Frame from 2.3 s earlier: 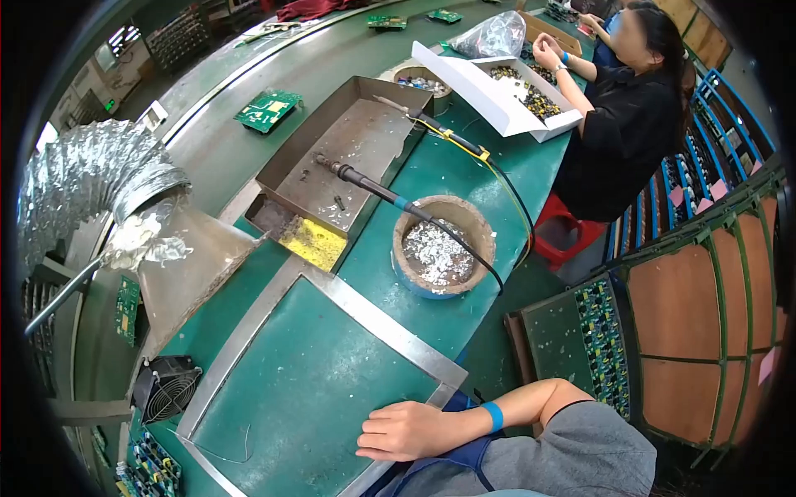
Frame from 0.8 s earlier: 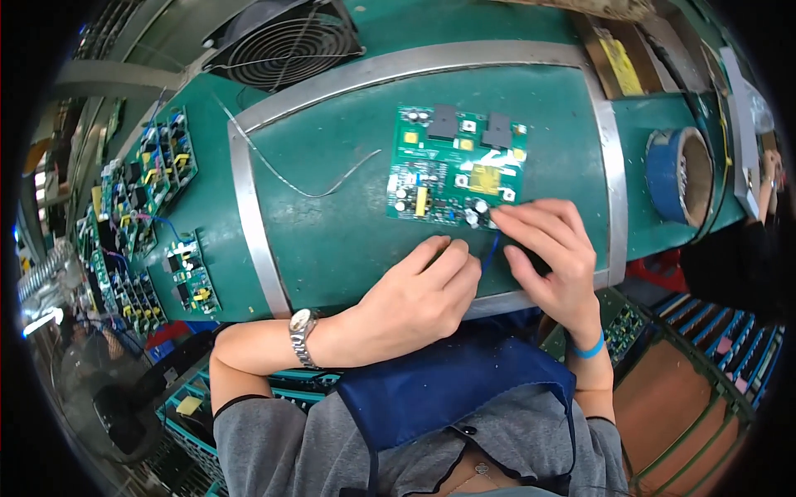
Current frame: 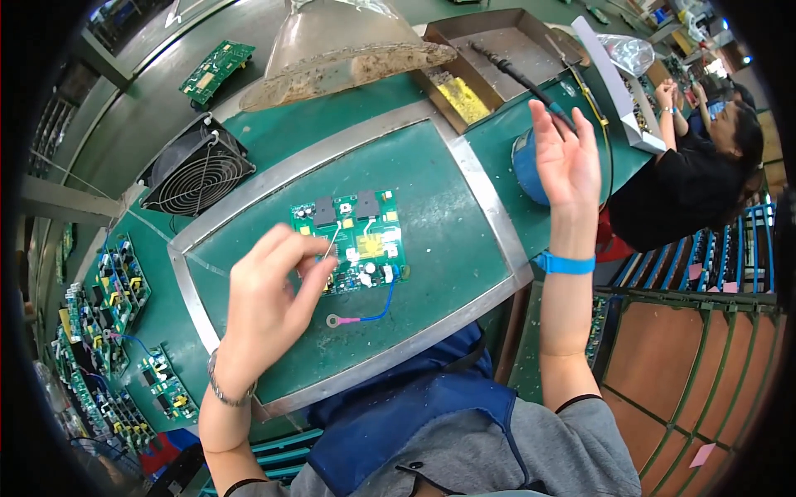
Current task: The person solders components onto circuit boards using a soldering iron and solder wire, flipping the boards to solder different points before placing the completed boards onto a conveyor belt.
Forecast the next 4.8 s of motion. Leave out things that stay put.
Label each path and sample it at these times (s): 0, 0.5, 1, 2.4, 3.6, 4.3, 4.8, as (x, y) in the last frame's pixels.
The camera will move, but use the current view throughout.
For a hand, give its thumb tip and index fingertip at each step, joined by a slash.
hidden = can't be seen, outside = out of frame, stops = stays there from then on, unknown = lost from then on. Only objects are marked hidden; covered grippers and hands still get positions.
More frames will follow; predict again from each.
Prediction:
green circuit board with blue lead: (350, 242) (354, 241) (358, 266) (353, 268) (353, 268) (353, 268) (344, 261)
black-handled soldering iron: (522, 81) (510, 64) (548, 122) (472, 294) (455, 289) (459, 282) (488, 284)
length of silver solder wire: (199, 252) (192, 222) (204, 236) (231, 294) (248, 292) (241, 290) (220, 243)
left hand: (325, 263)/(320, 252) (332, 221)/(333, 197) (336, 254)/(343, 233) (334, 299)/(344, 282) (348, 291)/(356, 269) (337, 287)/(342, 263) (310, 239)/(317, 202)
right hand: (575, 111)/(544, 105) (496, 50)/(497, 49) (575, 142)/(566, 123) (492, 306)/(496, 286) (471, 296)/(471, 280) (475, 289)/(476, 273) (525, 301)/(521, 274)

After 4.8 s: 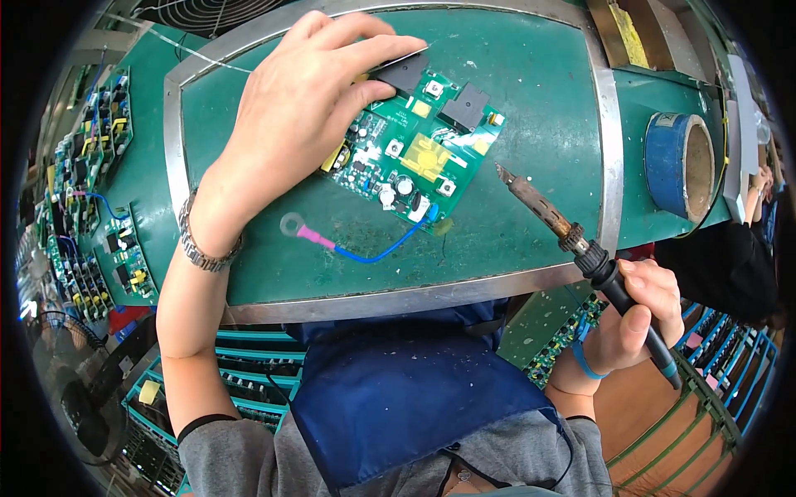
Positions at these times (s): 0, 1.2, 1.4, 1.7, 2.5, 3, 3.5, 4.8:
green circuit board with blue lead: (410, 143) (404, 133) (404, 133) (404, 133) (404, 133) (403, 127) (388, 116) (387, 114)
black-handled soldering iron: (597, 267) (552, 246) (563, 252) (587, 258) (514, 239) (552, 238) (552, 243) (563, 194)
length of silver solder wire: (236, 68) (261, 144) (264, 142) (215, 165) (220, 164) (213, 161) (202, 133) (215, 154)
left hand: (375, 93)/(409, 45) (396, 190)/(426, 166) (391, 188)/(418, 161) (368, 191)/(388, 167) (337, 194)/(369, 168) (341, 175)/(354, 130) (332, 141)/(351, 95) (337, 185)/(365, 153)
right hand: (634, 318)/(634, 276) (572, 278)/(579, 250) (586, 286)/(589, 258) (631, 313)/(627, 272) (543, 270)/(546, 244) (605, 293)/(597, 250) (596, 284)/(593, 247) (613, 217)/(601, 189)

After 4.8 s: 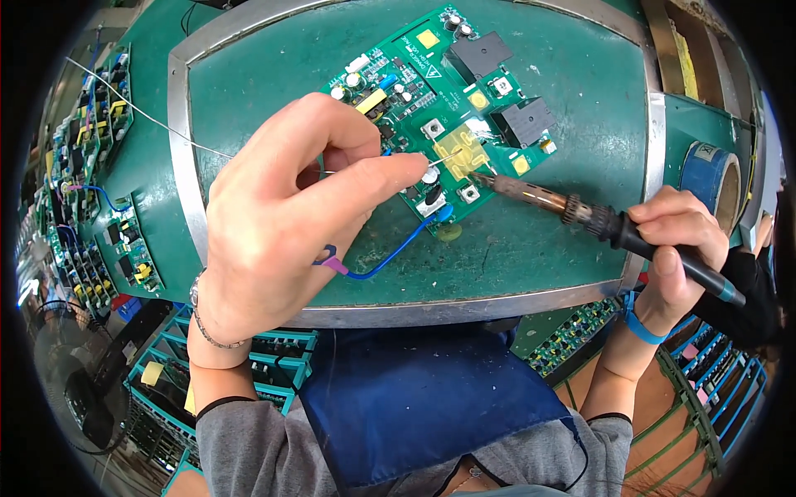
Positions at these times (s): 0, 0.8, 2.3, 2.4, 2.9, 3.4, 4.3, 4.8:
green circuit board with blue lead: (442, 118) (443, 111) (455, 186) (456, 186) (487, 176) (498, 175) stops
black-handled soldering iron: (609, 225) (722, 302) (701, 283) (701, 282) (698, 309) (651, 284) (640, 209) (658, 228)
length of silver solder wire: (226, 155) (220, 147) (251, 208) (249, 212) (194, 100) (246, 87) (262, 72) (242, 80)
left hand: (376, 195)/(414, 164) (383, 217)/(407, 153) (415, 266)/(435, 243) (416, 267)/(438, 245) (453, 99)/(435, 82) (473, 127)/(502, 113) (474, 101)/(500, 84) (443, 85)/(458, 68)
right hand: (655, 260)/(646, 226) (714, 362)/(725, 336) (685, 399)/(712, 299) (685, 399)/(712, 300) (668, 414)/(700, 325) (660, 333)/(671, 288) (660, 224)/(662, 200) (695, 261)/(681, 217)

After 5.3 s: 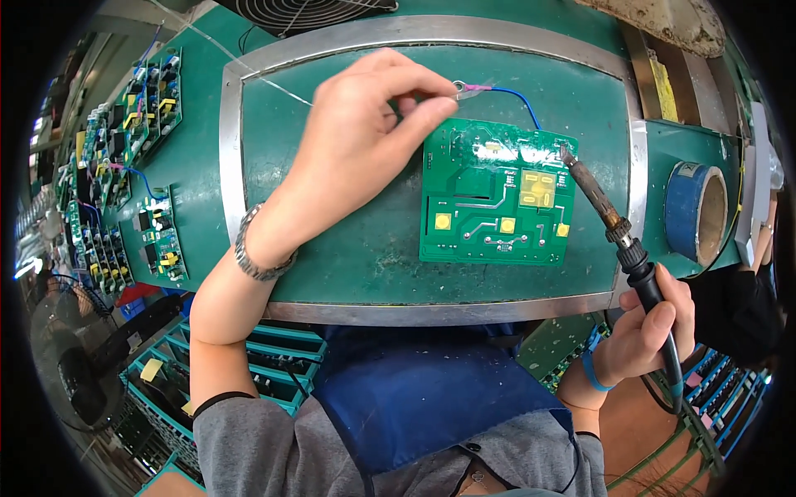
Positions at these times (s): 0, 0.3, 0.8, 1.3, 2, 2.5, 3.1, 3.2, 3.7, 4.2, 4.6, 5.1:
black-handled soldering iron: (634, 261) (620, 278) (592, 295) (579, 285) (573, 294) (564, 304) (539, 300) (536, 299) (570, 320) (559, 318) (544, 320) (538, 330)
length of silver solder wire: (296, 98) (276, 225) (324, 179) (336, 175) (332, 167) (314, 184) (288, 179) (280, 169) (313, 200) (310, 192) (303, 193) (297, 203)
left hand: (433, 110)/(440, 102) (458, 339)/(469, 336) (456, 215)/(469, 207) (463, 204)/(475, 192) (454, 210)/(481, 195) (443, 221)/(463, 205) (420, 216)/(437, 198) (412, 209)/(431, 191) (435, 246)/(457, 233) (440, 248)/(460, 228) (429, 250)/(449, 230) (415, 246)/(437, 230)
right hand: (666, 309)/(660, 264) (644, 329)/(648, 282) (605, 334)/(620, 302) (587, 319)/(602, 289) (578, 328)/(596, 300) (568, 334)/(586, 305) (544, 330)/(564, 301) (540, 329)/(560, 302) (580, 357)/(594, 324) (565, 353)/(580, 322) (552, 355)/(567, 325) (540, 362)/(558, 335)

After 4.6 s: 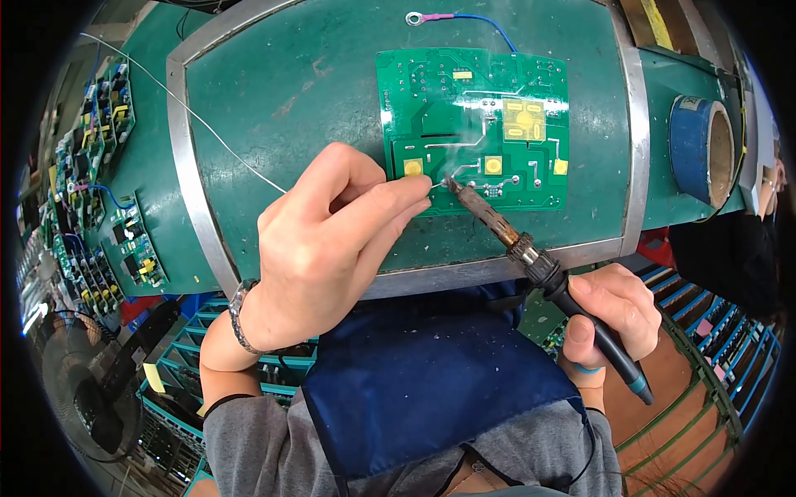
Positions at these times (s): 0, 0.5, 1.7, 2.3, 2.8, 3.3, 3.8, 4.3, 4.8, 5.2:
black-handled soldering iron: (550, 277) (544, 290) (550, 291) (569, 291) (573, 290) (581, 286) (590, 284) (590, 284) (601, 290) (587, 287)
length of silver solder wire: (249, 165) (241, 177) (244, 187) (270, 166) (278, 156) (288, 149) (282, 169) (297, 152) (281, 189) (283, 190)
left hand: (404, 207)/(422, 180) (385, 205)/(407, 182) (399, 212)/(430, 191) (431, 219)/(460, 195) (430, 215)/(474, 192) (434, 211)/(481, 194) (425, 228)/(481, 211) (430, 212)/(491, 193) (425, 228)/(478, 209) (449, 268)/(482, 256)
right hand: (562, 319)/(577, 281) (549, 327)/(568, 294) (558, 336)/(578, 303) (574, 331)/(592, 296) (581, 328)/(599, 293) (591, 328)/(606, 291) (597, 324)/(611, 290) (601, 324)/(615, 290) (610, 337)/(624, 300) (598, 327)/(612, 290)

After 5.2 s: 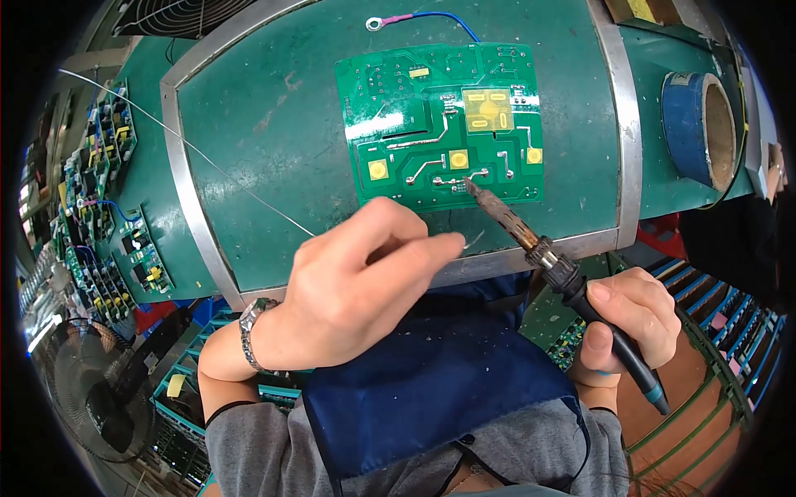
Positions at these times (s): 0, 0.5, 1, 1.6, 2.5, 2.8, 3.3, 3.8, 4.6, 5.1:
green circuit board with blue lead: (442, 127) (442, 127) (442, 127) (442, 127) (442, 127) (442, 127) (442, 127) (429, 70) stops
black-handled soldering iron: (567, 281) (605, 278) (588, 262) (600, 265) (618, 271) (603, 242) (603, 253) (713, 249) (613, 281) (595, 262)
length of silver solder wire: (261, 200) (241, 192) (266, 160) (268, 158) (274, 150) (277, 133) (271, 127) (261, 108) (255, 146) (268, 145)
left hand: (426, 267)/(455, 253) (395, 205)/(431, 178) (431, 186)/(467, 161) (438, 202)/(478, 179) (427, 173)/(466, 151) (433, 166)/(476, 142) (450, 186)/(490, 153) (436, 177)/(463, 120) (420, 164)/(443, 146) (433, 174)/(458, 153)
right hand: (581, 324)/(597, 284) (612, 340)/(628, 289) (604, 303)/(614, 264) unknown

